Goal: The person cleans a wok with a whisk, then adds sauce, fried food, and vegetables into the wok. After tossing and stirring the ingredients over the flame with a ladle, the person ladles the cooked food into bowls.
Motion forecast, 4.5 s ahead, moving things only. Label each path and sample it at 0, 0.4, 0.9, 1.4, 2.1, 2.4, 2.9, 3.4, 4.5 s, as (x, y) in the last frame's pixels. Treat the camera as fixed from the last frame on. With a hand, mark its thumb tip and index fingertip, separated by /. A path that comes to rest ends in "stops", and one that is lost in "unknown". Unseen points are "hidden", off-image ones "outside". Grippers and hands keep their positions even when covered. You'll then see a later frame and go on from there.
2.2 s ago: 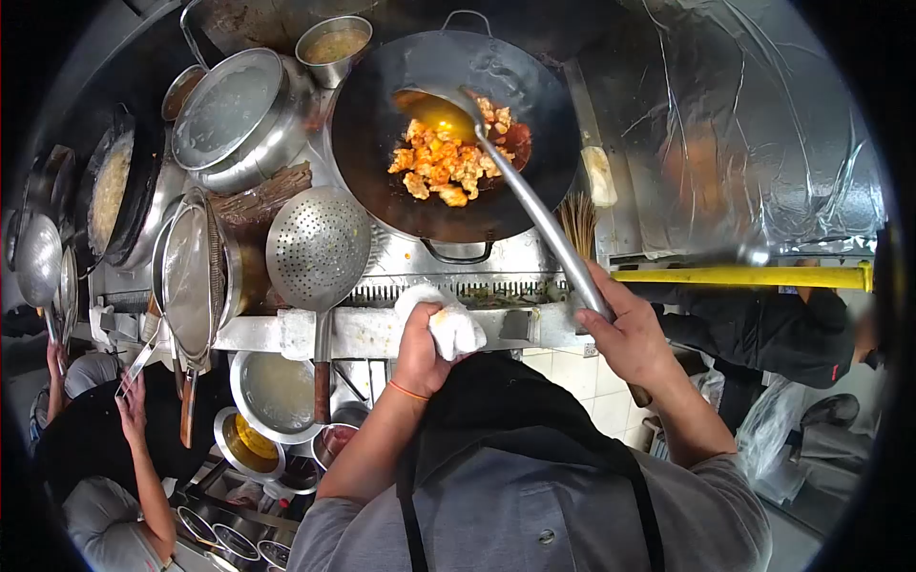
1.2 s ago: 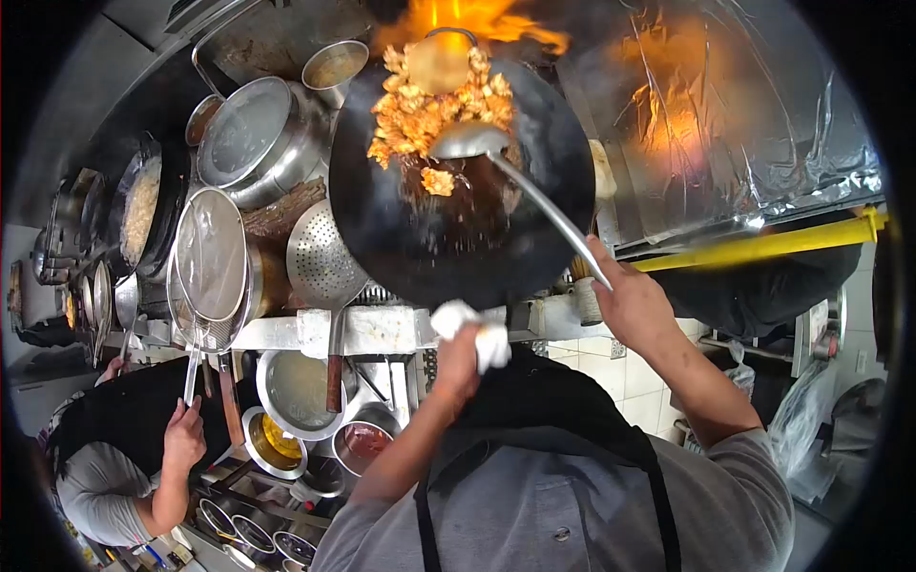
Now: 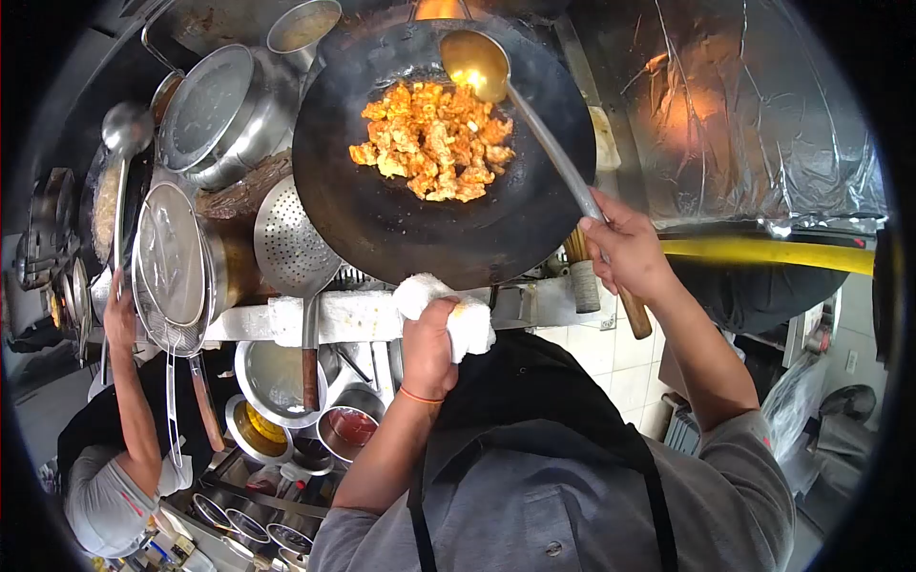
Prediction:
black wok: (444, 147) (438, 124) (433, 108) stops
long steel ladle with wooden grip: (551, 150) (541, 194) (564, 178) (565, 190) (573, 210) (568, 202) (528, 158) hidden (498, 219)
white cloth: (452, 315) (444, 267) (421, 265) (371, 310) hidden hidden hidden (370, 354) hidden
left hand: (447, 299)/(464, 300) (441, 245)/(455, 247) (423, 242)/(432, 248) (368, 274)/(331, 265) (474, 103)/(459, 111) (451, 89)/(438, 88) (357, 348)/(305, 325) outside outside
right hand: (587, 223)/(582, 197) (595, 247)/(575, 237) (623, 237)/(601, 226) (633, 274)/(609, 250) (631, 296)/(607, 270) (623, 283)/(600, 259) (583, 231)/(576, 186) (464, 285)/(411, 253) (552, 281)/(570, 221)

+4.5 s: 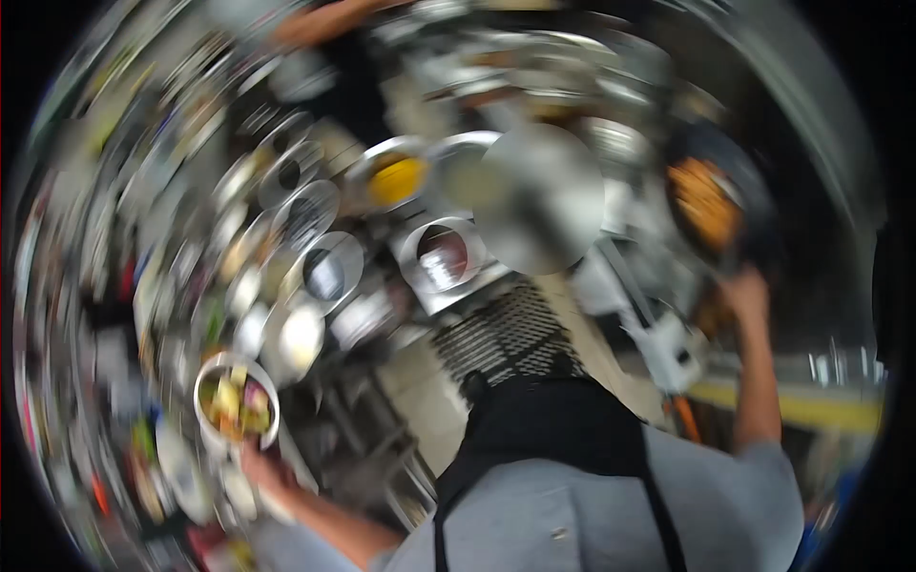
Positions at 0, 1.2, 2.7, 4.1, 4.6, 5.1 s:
long steel ladle with wooden grip: (733, 229) (767, 246) hidden (721, 257) (771, 220) (670, 215)
white paper bowl: (236, 402) (677, 145) (254, 453) hidden hidden hidden
left hand: (251, 427)/(252, 411) (649, 161)/(641, 161) (267, 495)/(264, 494) (339, 468)/(319, 449) (588, 283)/(591, 253) (503, 327)/(497, 307)
right hand: (723, 278)/(747, 268) (748, 322)/(750, 310) (239, 434)/(233, 433) (651, 279)/(655, 273) (763, 278)/(762, 280) (682, 310)/(671, 290)

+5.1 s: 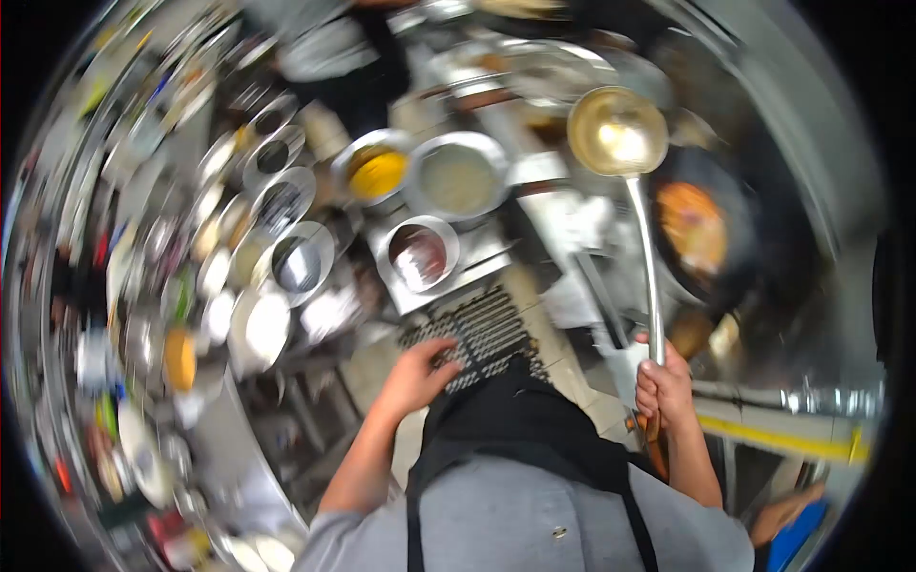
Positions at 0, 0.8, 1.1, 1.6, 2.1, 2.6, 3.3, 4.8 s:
long steel ladle with wooden grip: (648, 272) (299, 365) (609, 211) (656, 107) (693, 137) (675, 90) (701, 122) (262, 385)
steel pot of white starch slurry: (261, 329) (262, 330) (239, 342) (385, 249) (533, 171) (500, 212) (434, 260) (259, 329)
left hand: (457, 364)/(454, 342) (255, 361)/(263, 366) (239, 379)/(246, 383) (357, 289)/(360, 279) (503, 181)/(511, 179) (471, 231)/(478, 225) (402, 292)/(407, 285) (253, 359)/(261, 364)
right hand: (645, 367)/(637, 344) (383, 428)/(378, 387) (618, 309)/(635, 258) (653, 117)/(655, 122) (704, 166)/(698, 159) (670, 100)/(673, 103) (718, 145)/(729, 160) (342, 430)/(313, 391)

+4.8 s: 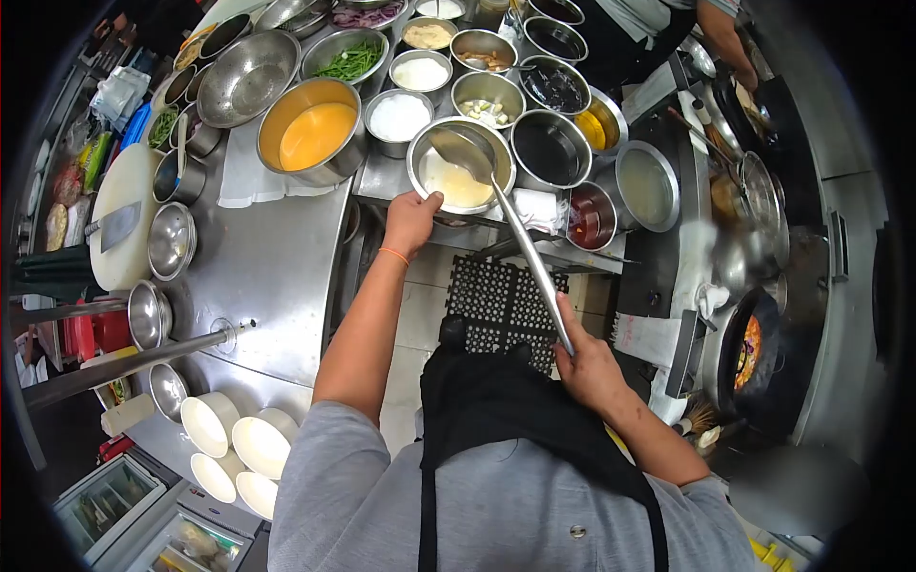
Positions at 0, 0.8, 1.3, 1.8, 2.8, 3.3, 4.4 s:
black wok: (750, 350) (750, 350) (750, 350) (750, 350) (761, 362) (751, 366) (775, 368)
long steel ladle with wooden grip: (524, 246) (592, 264) (771, 383) (760, 392) (771, 407) (765, 410) (765, 414)
white cloth: (710, 299) (710, 299) (710, 299) (726, 306) (743, 371) (718, 374) (741, 362)
left hand: (440, 191)/(440, 204) (402, 183)/(400, 194) (737, 290)/(734, 280) (730, 310)/(728, 298) (748, 370)/(748, 377) (726, 373)/(724, 378) (742, 364)/(741, 370)
right hand: (560, 349)/(567, 292) (645, 351)/(630, 301) (767, 443)/(760, 422) (746, 426)/(753, 419) (748, 443)/(760, 435) (744, 443)/(755, 433) (750, 447)/(757, 436)

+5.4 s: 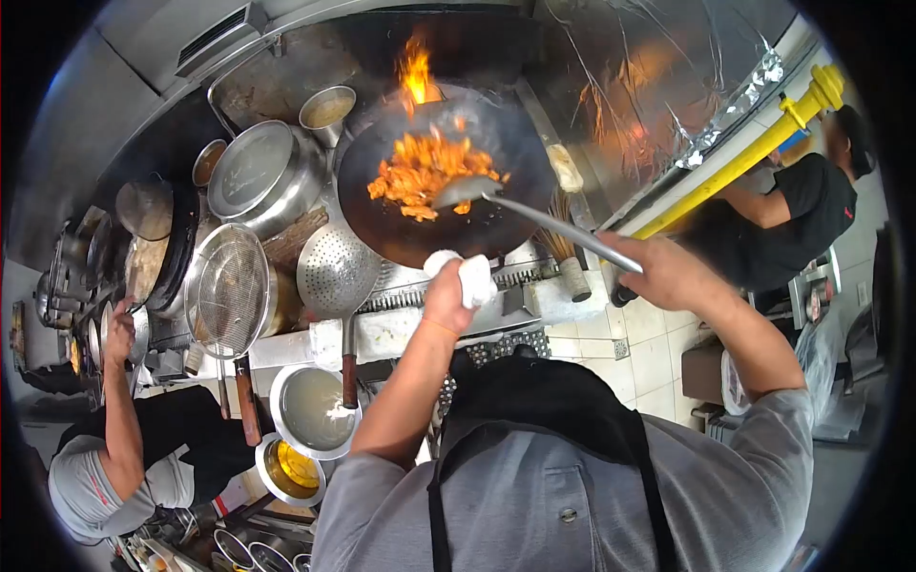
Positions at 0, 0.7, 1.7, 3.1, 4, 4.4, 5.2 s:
black wok: (445, 180) (440, 177) (469, 291) (469, 291) (486, 254) (455, 171) (439, 161)
long steel ladle with wooden grip: (551, 225) (587, 270) (484, 570) outside (597, 242) (573, 204) (523, 187)
white cloth: (467, 277) (453, 273) (493, 523) outside (534, 402) (480, 262) (457, 246)
left hand: (465, 261)/(475, 259) (448, 256)/(458, 256) (488, 523)/(487, 516) outside (521, 385)/(529, 375) (470, 243)/(482, 237) (452, 230)/(465, 229)
right hand: (628, 270)/(602, 226) (667, 331)/(648, 282) (571, 548)/(530, 543) outside (666, 292)/(651, 252) (637, 252)/(620, 218) (585, 220)/(567, 190)

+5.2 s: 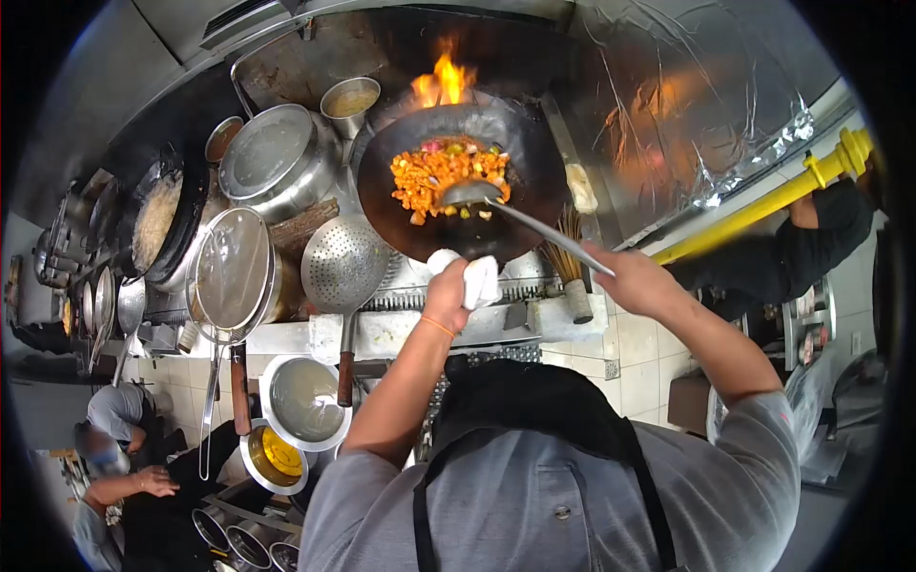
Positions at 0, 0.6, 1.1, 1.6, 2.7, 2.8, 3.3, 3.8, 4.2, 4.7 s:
black wok: (459, 183) (464, 194) (464, 188) (472, 215) (470, 189) (473, 214) (472, 189) (461, 177) (460, 173) (474, 215)
long steel ladle with wooden grip: (547, 233) (571, 264) (576, 252) (558, 227) (554, 230) (557, 221) (540, 226) (591, 277) (581, 263) (559, 232)
white cloth: (469, 277) (484, 283) (476, 296) (495, 346) (489, 309) (502, 349) (485, 305) (476, 266) (473, 261) (496, 345)
left hand: (466, 261)/(479, 261) (474, 264)/(486, 264) (472, 282)/(486, 281) (488, 321)/(497, 319) (490, 299)/(501, 297) (499, 326)/(508, 323) (485, 291)/(495, 294) (474, 244)/(482, 247) (477, 245)/(487, 245) (493, 323)/(502, 322)
right hand: (604, 276)/(590, 241) (633, 313)/(618, 273) (633, 307)/(622, 264) (607, 282)/(601, 241) (610, 281)/(599, 245) (608, 276)/(597, 238) (596, 281)/(584, 241) (652, 335)/(642, 294) (637, 318)/(625, 278) (611, 286)/(601, 245)

